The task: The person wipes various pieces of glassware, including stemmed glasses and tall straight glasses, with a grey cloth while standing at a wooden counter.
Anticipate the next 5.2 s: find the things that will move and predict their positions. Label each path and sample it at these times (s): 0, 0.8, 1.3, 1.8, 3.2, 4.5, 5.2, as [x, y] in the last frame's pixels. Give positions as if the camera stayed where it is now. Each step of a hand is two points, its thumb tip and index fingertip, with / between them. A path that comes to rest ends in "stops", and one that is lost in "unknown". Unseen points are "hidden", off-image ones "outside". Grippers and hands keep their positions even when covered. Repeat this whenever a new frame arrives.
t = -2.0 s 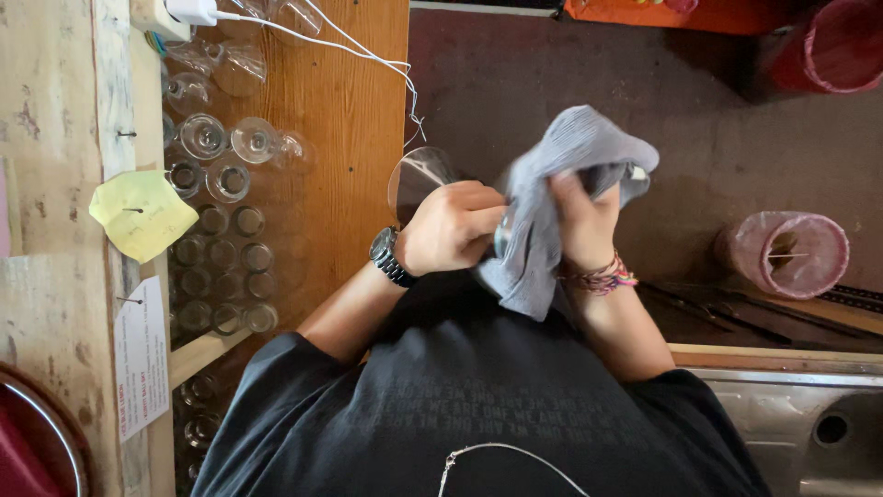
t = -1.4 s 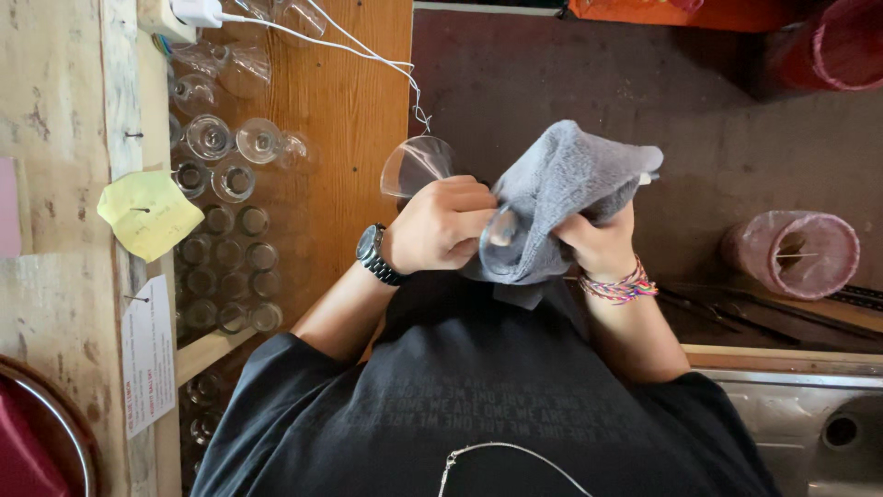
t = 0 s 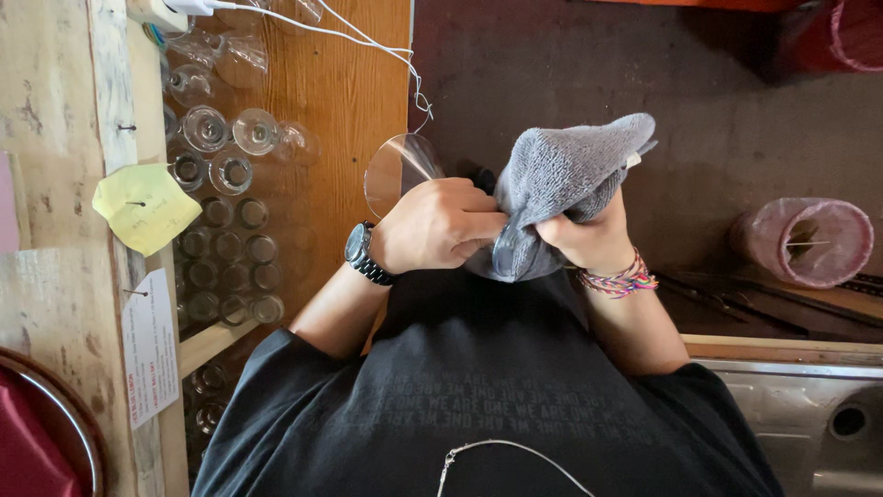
clear martini glass: [441, 203] [441, 204] [442, 206] [440, 200] [441, 181] [445, 179] [439, 173]
grey cloth: [559, 184] [553, 184] [551, 186] [577, 167] [544, 195] [540, 209] [561, 195]
left hand: [483, 236]/[497, 231] [485, 241]/[501, 232] [489, 243]/[501, 233] [482, 230]/[495, 224] [492, 208]/[501, 201] [498, 219]/[518, 193] [498, 216]/[516, 196]
right hand: [539, 215]/[542, 160] [540, 215]/[542, 152] [538, 215]/[538, 161] [571, 215]/[575, 164] [550, 213]/[537, 162] [563, 198]/[546, 168] [557, 217]/[554, 161]

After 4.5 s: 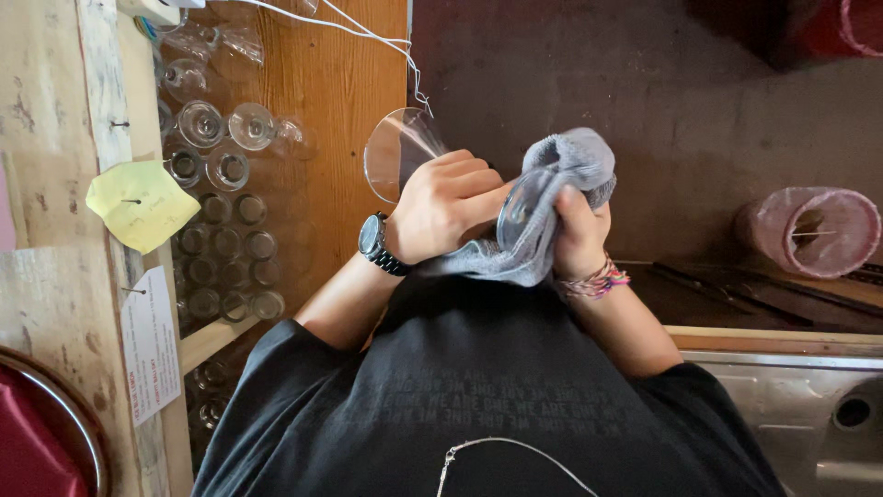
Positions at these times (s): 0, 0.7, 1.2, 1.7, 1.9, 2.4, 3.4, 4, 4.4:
grey cloth: [544, 207] [564, 193] [565, 191] [578, 172] [599, 169] [590, 172] [561, 188] [563, 182] [583, 172]
right hand: [567, 196]/[550, 166] [561, 216]/[558, 158] [560, 215]/[554, 162] [550, 213]/[555, 158] [547, 209]/[554, 183] [553, 211]/[568, 150] [558, 207]/[556, 156] [557, 205]/[556, 160] [565, 210]/[566, 148]

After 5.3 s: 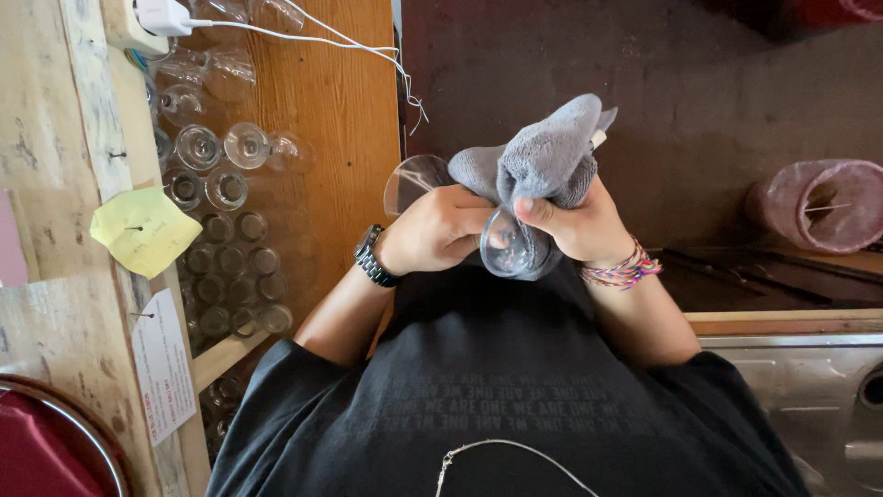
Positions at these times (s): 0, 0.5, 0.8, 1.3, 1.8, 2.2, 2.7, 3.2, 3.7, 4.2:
clear martini glass: [459, 211] [439, 162] [447, 191] [452, 181] [455, 179] [460, 179] [443, 179] [442, 207] [445, 232] [457, 229]
grey cloth: [544, 166] [544, 186] [549, 171] [547, 182] [542, 184] [543, 174] [518, 203] [536, 192] [530, 214] [538, 222]
left hand: [490, 237]/[502, 231] [475, 190]/[476, 177] [474, 200]/[483, 197] [483, 203]/[486, 196] [480, 201]/[487, 189] [479, 199]/[493, 180] [454, 198]/[475, 175] [453, 220]/[484, 210] [459, 242]/[490, 237] [467, 246]/[493, 236]
right hand: [519, 204]/[518, 168] [519, 205]/[514, 170] [525, 199]/[519, 157] [517, 190]/[516, 168] [514, 192]/[512, 179] [518, 174]/[519, 164] [508, 198]/[508, 179] [519, 206]/[522, 175] [524, 211]/[522, 194] [523, 214]/[524, 197]

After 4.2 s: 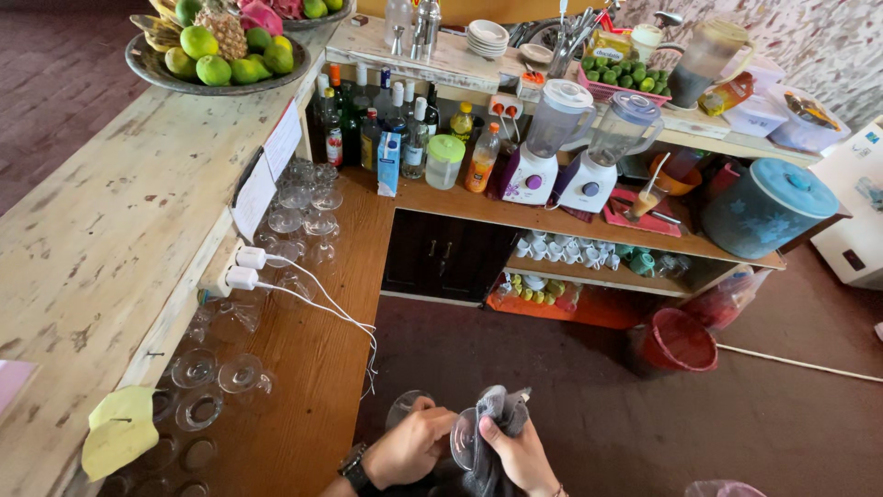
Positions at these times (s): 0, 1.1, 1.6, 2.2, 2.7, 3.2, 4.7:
clear martini glass: [436, 425] [431, 431] [429, 425] [433, 431] [437, 433] [432, 429] [413, 431]
grey cloth: [495, 429] [489, 433] [494, 429] [490, 415] [481, 441] [487, 425] [485, 417]
left hand: [442, 442]/[464, 433] [450, 445]/[468, 440] [452, 436]/[466, 431] [447, 445]/[468, 441] [449, 437]/[465, 429] [442, 442]/[465, 439] [466, 461]/[466, 455]

